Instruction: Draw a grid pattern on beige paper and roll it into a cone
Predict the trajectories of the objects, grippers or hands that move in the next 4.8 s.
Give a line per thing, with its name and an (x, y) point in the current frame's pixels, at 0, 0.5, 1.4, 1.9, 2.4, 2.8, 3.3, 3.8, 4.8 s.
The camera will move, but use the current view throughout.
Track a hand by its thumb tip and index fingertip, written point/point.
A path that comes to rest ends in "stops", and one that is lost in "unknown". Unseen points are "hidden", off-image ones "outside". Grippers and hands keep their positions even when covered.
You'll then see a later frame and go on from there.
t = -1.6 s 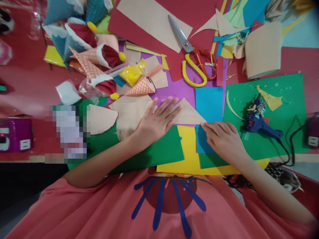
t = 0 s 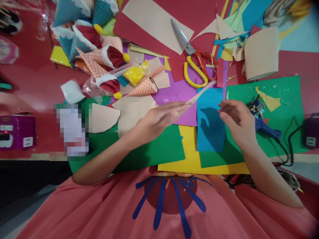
beige folded paper triangle: (192, 102) (177, 99) (171, 104) (171, 106) (171, 107) (173, 104) (175, 104) (176, 113) (178, 110)
left hand: (178, 114)/(189, 109) (168, 97)/(169, 91) (167, 101)/(172, 102) (168, 100)/(168, 108) (171, 103)/(168, 111) (177, 109)/(175, 107) (176, 108)/(176, 106) (172, 107)/(174, 106) (173, 108)/(171, 107)
right hand: (218, 113)/(217, 104) (186, 103)/(191, 106) (186, 105)/(191, 110) (181, 115)/(186, 114) (182, 110)/(188, 118) (187, 106)/(188, 113) (186, 108)/(191, 106) (191, 104)/(189, 103) (197, 94)/(189, 96)

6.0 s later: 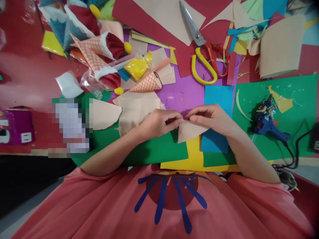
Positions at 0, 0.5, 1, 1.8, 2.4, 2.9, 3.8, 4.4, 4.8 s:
beige folded paper triangle: (189, 130) (187, 131) (184, 105) (191, 105) (192, 107) (195, 107) (193, 112) (192, 109) (192, 108)
left hand: (182, 120)/(180, 124) (181, 120)/(178, 124) (178, 97)/(169, 106) (189, 104)/(175, 112) (189, 108)/(185, 109) (184, 105)/(186, 100) (184, 102)/(182, 106) (186, 108)/(183, 112) (188, 112)/(182, 111)
right hand: (187, 119)/(186, 120) (187, 122)/(191, 125) (200, 99)/(191, 96) (186, 110)/(186, 102) (188, 110)/(185, 103) (193, 105)/(192, 100) (197, 108)/(188, 111) (184, 114)/(187, 112) (185, 114)/(188, 110)

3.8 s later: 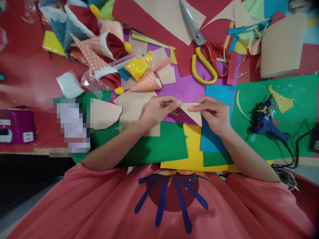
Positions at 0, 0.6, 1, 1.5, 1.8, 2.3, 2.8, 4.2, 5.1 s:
left hand: (184, 102)/(182, 106) (185, 107)/(182, 111) (188, 112)/(182, 111) (183, 113)/(185, 110) (183, 116)/(188, 113) (188, 113)/(180, 110) (183, 105)/(178, 110) (182, 106)/(177, 109) (185, 111)/(179, 110)
right hand: (197, 108)/(188, 111) (184, 114)/(187, 111) (185, 113)/(188, 110) (188, 111)/(189, 109) (188, 112)/(189, 110) (188, 112)/(192, 112) (186, 116)/(191, 114) (187, 114)/(185, 107) (189, 115)/(186, 108)

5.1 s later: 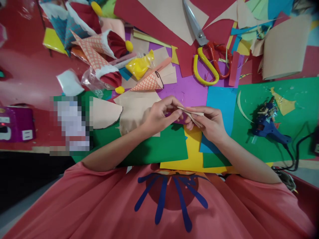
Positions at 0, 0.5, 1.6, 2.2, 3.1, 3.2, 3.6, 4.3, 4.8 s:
beige folded paper triangle: (191, 115) (191, 115) (192, 107) (193, 104) (203, 92) (203, 92) (205, 103) hidden hidden
orange grid-patterned paper cone: (151, 82) (151, 82) (151, 82) (151, 82) (151, 85) (154, 86) (175, 103) (182, 114) (182, 115)
left hand: (186, 111)/(180, 110) (184, 108)/(178, 110) (182, 105)/(177, 114) (179, 105)/(178, 104) (156, 92)/(150, 79) (161, 94)/(156, 81) (176, 107)/(175, 95) (182, 120)/(182, 107) (178, 114)/(181, 107)
right hand: (191, 116)/(187, 109) (190, 117)/(185, 110) (191, 109)/(192, 105) (196, 105)/(196, 101) (205, 97)/(209, 95) (206, 96)/(209, 94) (210, 108)/(216, 107) (190, 120)/(185, 126) (186, 125)/(187, 128)

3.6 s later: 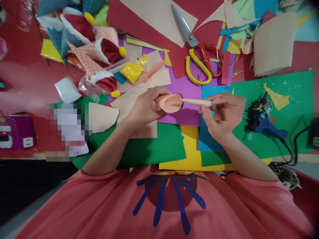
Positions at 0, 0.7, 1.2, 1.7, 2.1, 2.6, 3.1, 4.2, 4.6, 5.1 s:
beige folded paper triangle: (197, 102) hidden hidden (172, 108) (176, 119) (174, 116) (172, 114) hidden hidden hidden
orange grid-patterned paper cone: (169, 104) (177, 114) (177, 115) (172, 107) (172, 120) (174, 120) (172, 116) (186, 88) stops
beige square paper sheet: (138, 118) (138, 118) (138, 118) (138, 118) (138, 118) (138, 118) (138, 118) (138, 118) (138, 120) (161, 131)
beige square paper sheet: (135, 97) (135, 97) (135, 97) (135, 97) (135, 97) (135, 97) (135, 97) hidden hidden (140, 107)
left hand: (171, 108)/(169, 96) (178, 120)/(177, 107) (174, 115)/(177, 108) (178, 115)/(177, 104) (176, 122)/(175, 120) (174, 122)/(176, 119) (179, 119)/(178, 114) (151, 101)/(149, 103) (155, 104)/(151, 103) (170, 110)/(169, 111)
right hand: (202, 106)/(208, 105) (184, 120)/(180, 126) (182, 124)/(183, 128) (198, 122)/(189, 113) (183, 141)/(172, 130) (177, 137)/(171, 125) (199, 122)/(194, 110) (202, 93)/(198, 87) (197, 98)/(194, 94) (172, 132)/(169, 111)

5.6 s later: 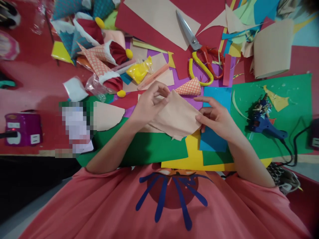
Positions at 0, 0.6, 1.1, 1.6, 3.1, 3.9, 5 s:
beige square paper sheet: (176, 116) (176, 122) (185, 126) (185, 120) (189, 119) (188, 119) (185, 118)
left hand: (170, 97)/(168, 94) (163, 123)/(169, 109) (170, 139)/(171, 137) (172, 122)/(169, 125) (182, 122)/(186, 116) (191, 135)/(191, 115) (188, 133)/(185, 130)
right hand: (194, 116)/(192, 101) (184, 137)/(176, 131) (193, 139)/(187, 138) (196, 130)/(197, 132) (199, 124)/(201, 132) (198, 135)/(193, 130) (200, 132)/(196, 130)

